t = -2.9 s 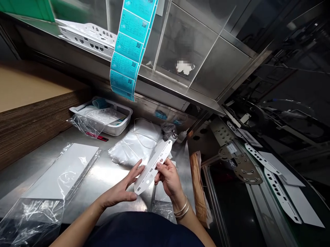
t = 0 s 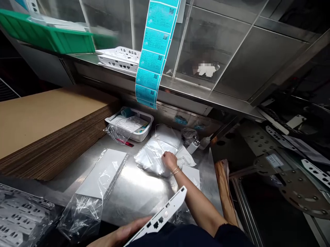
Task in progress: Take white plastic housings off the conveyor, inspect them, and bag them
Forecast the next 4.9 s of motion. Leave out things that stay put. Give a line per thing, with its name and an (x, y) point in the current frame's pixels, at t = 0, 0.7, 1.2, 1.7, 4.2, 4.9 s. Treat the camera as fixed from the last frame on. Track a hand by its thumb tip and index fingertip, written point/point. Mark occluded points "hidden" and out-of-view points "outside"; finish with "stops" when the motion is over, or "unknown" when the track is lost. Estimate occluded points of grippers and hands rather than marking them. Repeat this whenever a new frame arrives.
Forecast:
white plastic housing: (159, 218) (152, 153) (143, 158) (136, 166) hidden (104, 172)
white plastic housing: hidden hidden hidden hidden (312, 225) (165, 173)
clear plastic bag: (157, 152) (168, 149) (163, 155) (157, 158) hidden (95, 185)
left hand: (138, 230)/(155, 218) (140, 159)/(152, 154) (127, 169)/(142, 158) (125, 184)/(135, 166) (218, 173)/(221, 173) (153, 162)/(167, 164)
right hand: (163, 157)/(163, 157) (158, 162)/(163, 160) (156, 164)/(161, 162) (166, 152)/(165, 153) outside (178, 202)/(179, 182)

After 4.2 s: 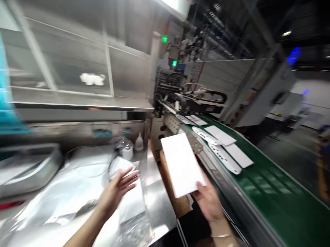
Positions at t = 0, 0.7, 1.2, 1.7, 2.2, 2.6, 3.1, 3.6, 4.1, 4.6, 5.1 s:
white plastic housing: (183, 165) (58, 211) (69, 197) (69, 201) outside (41, 211) (57, 195) (60, 193) (51, 196) (49, 198) (45, 204)
white wiping cloth: (122, 166) (122, 166) (122, 166) (122, 166) (116, 170) (127, 160) (130, 156) (129, 157) (48, 192) (40, 193) (85, 178)
left hand: (124, 169)/(135, 167) (28, 212)/(66, 198) (41, 198)/(69, 188) (38, 206)/(65, 193) outside (9, 216)/(36, 201) (29, 198)/(53, 189) (31, 195)/(54, 188) (22, 198)/(46, 190) (18, 203)/(42, 193) (5, 212)/(39, 197)
right hand: (201, 183)/(200, 167) (75, 232)/(92, 205) (98, 201)/(102, 187) (72, 193)/(85, 177) (125, 166)/(128, 167) (131, 147)/(131, 148) (129, 151)/(126, 151) (130, 150)/(127, 150) (70, 194)/(53, 193) (72, 194)/(54, 195) (101, 163)/(97, 160)

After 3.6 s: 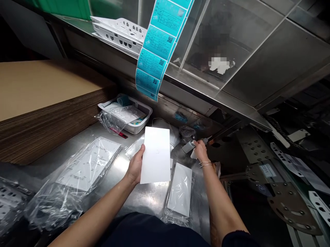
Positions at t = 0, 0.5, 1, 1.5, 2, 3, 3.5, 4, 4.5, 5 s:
white plastic housing: (156, 155) (154, 156) (154, 157) (149, 158) (156, 157) (178, 159) (176, 159) (176, 175) (169, 172) (172, 162)
white wiping cloth: (195, 152) (158, 155) (157, 154) (174, 156) (183, 160) stops
left hand: (146, 146)/(153, 148) (145, 148)/(151, 147) (143, 150)/(149, 148) (136, 150)/(146, 149) (145, 149)/(152, 148) (173, 192)/(179, 173) (173, 194)/(176, 175) (166, 210)/(164, 166) (156, 158)/(163, 154) (159, 151)/(162, 155)
right hand: (197, 146)/(193, 143) (162, 163)/(155, 154) (164, 164)/(155, 156) (183, 148)/(180, 143) (172, 149)/(167, 153) unknown

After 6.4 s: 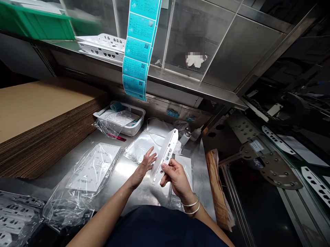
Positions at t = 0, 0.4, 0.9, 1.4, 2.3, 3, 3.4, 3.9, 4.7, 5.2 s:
white plastic housing: (165, 156) (165, 156) (164, 157) (164, 157) (163, 159) (162, 159) (164, 162) (87, 176) (91, 173) (109, 163)
left hand: (143, 155)/(153, 148) (138, 156)/(152, 150) (138, 156)/(153, 151) (139, 156)/(153, 151) (141, 158)/(154, 153) (142, 158)/(154, 154) (159, 180)/(154, 155) (57, 202)/(91, 172) (45, 195)/(93, 161) (80, 173)/(115, 148)
right hand: (164, 165)/(162, 166) (164, 164)/(163, 166) (163, 165)/(162, 166) (163, 165)/(162, 166) (161, 166)/(162, 168) (161, 167)/(162, 167) (157, 169)/(164, 159) (144, 158)/(150, 157) (162, 145)/(162, 145) (168, 155)/(169, 153)

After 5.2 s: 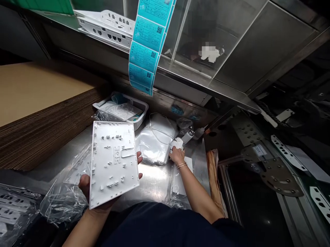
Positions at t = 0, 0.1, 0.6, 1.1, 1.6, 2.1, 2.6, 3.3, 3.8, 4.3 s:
white plastic housing: (113, 163) (117, 162) (131, 153) (136, 147) (127, 146) (116, 147) (98, 154) (140, 150) (141, 153) (137, 156)
small white wiping pad: hidden (173, 150) (196, 135) (193, 134) (155, 152) (144, 153) (176, 147) hidden hidden hidden
left hand: (83, 175)/(119, 146) (84, 172)/(120, 146) (108, 157)/(137, 143) (117, 155)/(146, 139) (108, 158)/(132, 137) (106, 166)/(119, 136) (70, 164)/(102, 142) (134, 150)/(145, 148) (132, 153)/(147, 148) (127, 158)/(142, 150)
right hand: (171, 154)/(172, 151) (173, 150)/(173, 148) (195, 134)/(196, 131) (194, 134)/(193, 133) (155, 155)/(152, 145) (141, 154)/(137, 156) (176, 144)/(176, 145) (159, 149)/(157, 154) (161, 148)/(164, 151) (173, 141)/(171, 145)

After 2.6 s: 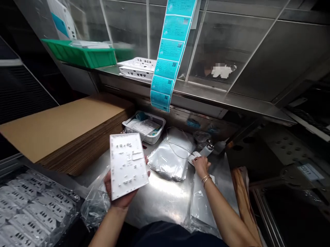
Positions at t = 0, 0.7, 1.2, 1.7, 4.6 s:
white plastic housing: (128, 165) (161, 163) (161, 165) (158, 167) (124, 175)
clear plastic bag: hidden (178, 155) (178, 155) (179, 160) (116, 188)
left hand: (110, 172)/(130, 154) (155, 162)/(165, 160) (153, 165)/(166, 160) (149, 170)/(162, 163) (200, 173)/(204, 175)
right hand: (195, 158)/(195, 159) (178, 162)/(176, 167) (180, 161)/(182, 165) (191, 155)/(189, 158) outside/(329, 209)

